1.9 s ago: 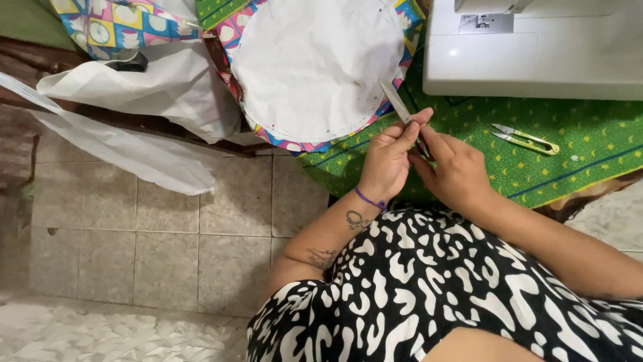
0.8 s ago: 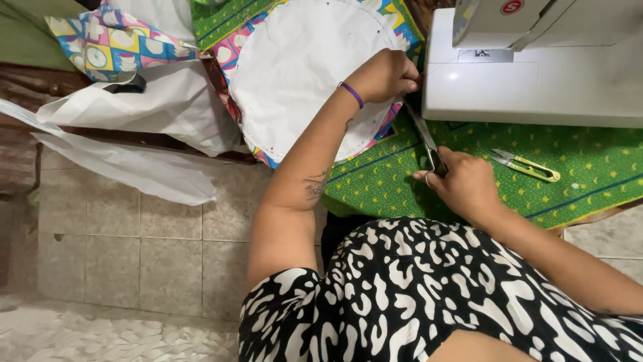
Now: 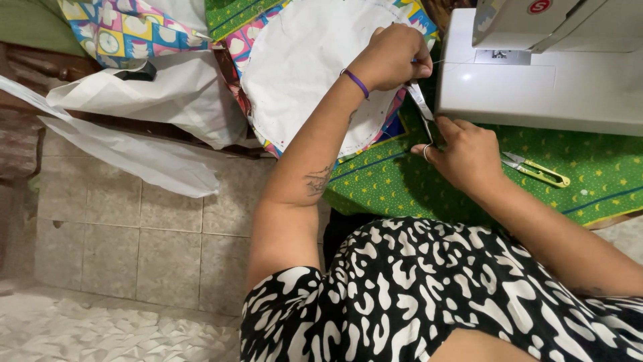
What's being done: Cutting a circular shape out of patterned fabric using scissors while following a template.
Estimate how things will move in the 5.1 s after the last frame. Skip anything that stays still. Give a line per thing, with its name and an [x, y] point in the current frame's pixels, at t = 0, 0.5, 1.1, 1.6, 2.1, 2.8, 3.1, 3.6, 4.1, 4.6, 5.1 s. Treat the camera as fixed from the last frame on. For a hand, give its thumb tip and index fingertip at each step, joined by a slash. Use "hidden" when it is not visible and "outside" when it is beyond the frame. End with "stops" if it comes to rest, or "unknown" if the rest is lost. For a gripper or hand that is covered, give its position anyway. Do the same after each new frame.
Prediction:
large metal scissors: [425, 112] [425, 108] [426, 111] [470, 179] [430, 186] [389, 162] [377, 160] [378, 160] [371, 162] [357, 164] [347, 164]
colorful patterned fabric with pinned white circle template: [330, 75] [330, 74] [333, 74] [331, 79] [331, 77] [334, 97] [332, 97] stops
left hand: [425, 71]/[424, 75] [422, 73]/[414, 84] [424, 79]/[423, 87] [373, 105]/[368, 84] [262, 124]/[244, 126] [323, 171]/[330, 170] [331, 167]/[335, 172] [330, 167]/[332, 179] [331, 168]/[330, 182] [332, 169]/[330, 180] [333, 171]/[335, 177]
right hand: [416, 149]/[437, 118] [408, 147]/[441, 131] [412, 147]/[441, 134] [465, 221]/[473, 200] [434, 216]/[435, 209] [404, 179]/[399, 180] [392, 175]/[388, 176] [394, 176]/[390, 174] [386, 175]/[382, 178] [374, 176]/[371, 179] [363, 176]/[362, 180]

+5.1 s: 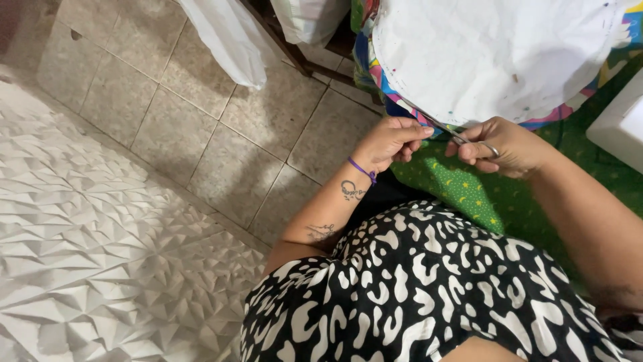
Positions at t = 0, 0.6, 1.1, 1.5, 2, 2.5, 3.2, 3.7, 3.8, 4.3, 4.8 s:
large metal scissors: [447, 131] [438, 126] [430, 120] [429, 123] [419, 116] [414, 113] [404, 107] [395, 102] [394, 102] [395, 106] [386, 97]
left hand: [431, 130]/[426, 137] [430, 133]/[423, 140] [430, 136]/[430, 140] [427, 137]/[420, 145] [431, 145]/[422, 144] [431, 148]/[421, 150] [381, 59]/[378, 61] [375, 65]/[370, 69] [376, 65]/[371, 68] [374, 66]/[369, 67] [371, 68]/[356, 68]
right hand: [459, 151]/[450, 155] [448, 151]/[443, 150] [438, 131]/[444, 148] [430, 140]/[445, 152] [424, 125]/[430, 138] [414, 124]/[420, 136] [404, 126]/[414, 143] [385, 115]/[396, 135] [383, 115]/[395, 133] [385, 125]/[396, 136] [372, 106]/[385, 130]

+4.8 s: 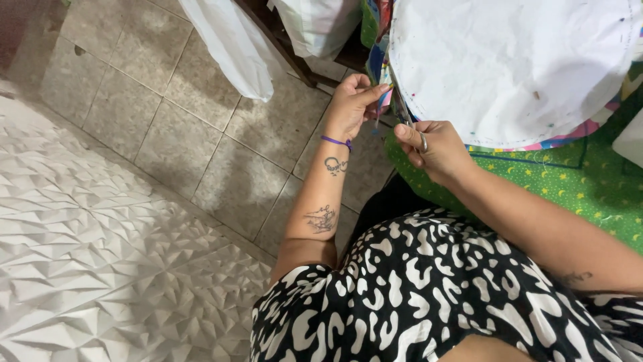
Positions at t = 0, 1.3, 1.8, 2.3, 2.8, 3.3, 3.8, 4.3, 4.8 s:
large metal scissors: [405, 115] [392, 109] [390, 104] [389, 107] [384, 97] [384, 100] [395, 125] [394, 123] [386, 112]
left hand: [386, 85]/[370, 84] [382, 57]/[382, 68] [380, 60]/[384, 70] [377, 61]/[382, 70] [375, 60]/[378, 72] [377, 65]/[380, 73] [385, 85]/[386, 91] [375, 64]/[369, 62] [375, 72]/[371, 57]
right hand: [391, 123]/[404, 147] [376, 124]/[393, 146] [374, 118]/[389, 139] [371, 123]/[389, 141] [369, 109]/[392, 131] [371, 110]/[391, 135] [378, 136]/[392, 154] [389, 139]/[401, 162] [378, 126]/[390, 149]

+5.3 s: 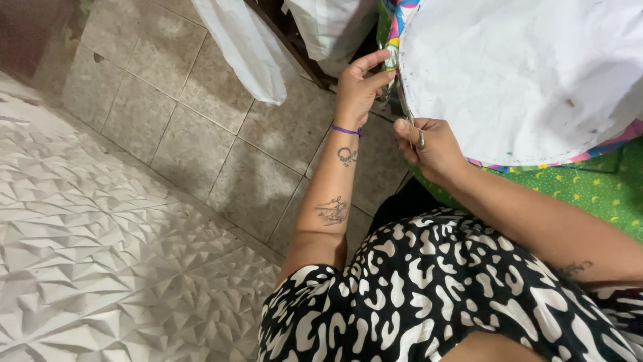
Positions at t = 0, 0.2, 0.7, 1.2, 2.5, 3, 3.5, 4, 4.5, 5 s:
large metal scissors: [406, 109] [406, 108] [402, 94] [401, 92] [398, 84] [488, 156] [458, 167] [579, 102] [501, 180] [479, 166]
colorful patterned fabric with pinned white circle template: [527, 63] [526, 63] [530, 61] [533, 61] [532, 65] [518, 66] [519, 57] [549, 75] [544, 81] [542, 77]
left hand: [394, 71]/[389, 53] [393, 71]/[388, 52] [394, 73]/[388, 51] [392, 73]/[385, 51] [384, 72]/[376, 48] [396, 30]/[400, 32] [403, 19]/[394, 19] [443, 131]/[432, 132] [433, 143]/[428, 141] [433, 145]/[427, 151]
right hand: [395, 121]/[408, 145] [394, 122]/[411, 144] [390, 107]/[403, 134] [386, 102]/[399, 125] [384, 87]/[389, 119] [485, 193]/[512, 176] [486, 166]/[484, 161] [632, 133]/[626, 114] [514, 209]/[530, 219] [482, 186]/[499, 196]

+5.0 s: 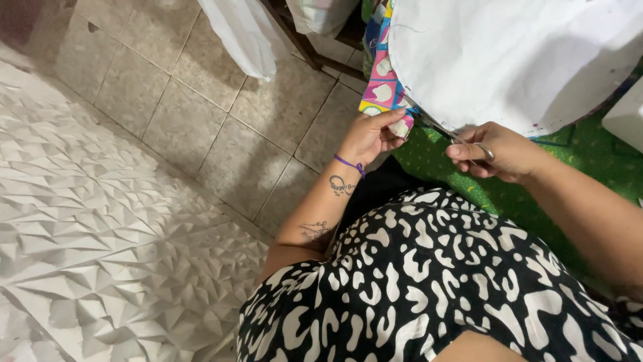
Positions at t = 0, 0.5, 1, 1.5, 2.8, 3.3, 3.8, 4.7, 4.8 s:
large metal scissors: [446, 133] [447, 135] [431, 121] [425, 121] [403, 102] [398, 87] [395, 84] stops
left hand: [405, 112]/[399, 118] [400, 101]/[403, 101] [406, 101]/[398, 111] [404, 103]/[397, 111] [386, 71]/[386, 82] stops
right hand: [448, 152]/[464, 163] [448, 160]/[460, 165] [429, 132]/[438, 151] [418, 136]/[431, 151] [389, 115]/[404, 136] [386, 88]/[394, 120] [379, 89]/[389, 119] [377, 92]/[392, 117] [381, 85]/[392, 113]

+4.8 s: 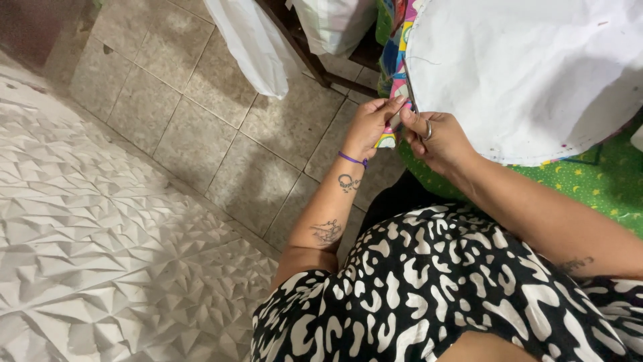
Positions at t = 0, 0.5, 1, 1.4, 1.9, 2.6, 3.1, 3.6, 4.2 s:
large metal scissors: [414, 104] [409, 84] [404, 87] [405, 79] [407, 67] [410, 55] [409, 49] [415, 35] [416, 29]
colorful patterned fabric with pinned white circle template: [525, 62] [526, 62] [529, 63] [531, 63] [534, 62] [540, 60] stops
left hand: [408, 94]/[405, 106] [394, 103]/[393, 113] [383, 103]/[384, 124] [378, 97]/[378, 125] [380, 95]/[381, 128] [386, 99]/[383, 133] [385, 98]/[384, 131] [385, 102]/[382, 134] [378, 108]/[381, 127]
right hand: [401, 107]/[412, 133] [397, 88]/[401, 119] [384, 93]/[393, 121] [386, 83]/[391, 114] [392, 72]/[394, 104] [396, 58]/[397, 91] [393, 53]/[398, 88] [401, 34]/[399, 72] [398, 30]/[405, 72]

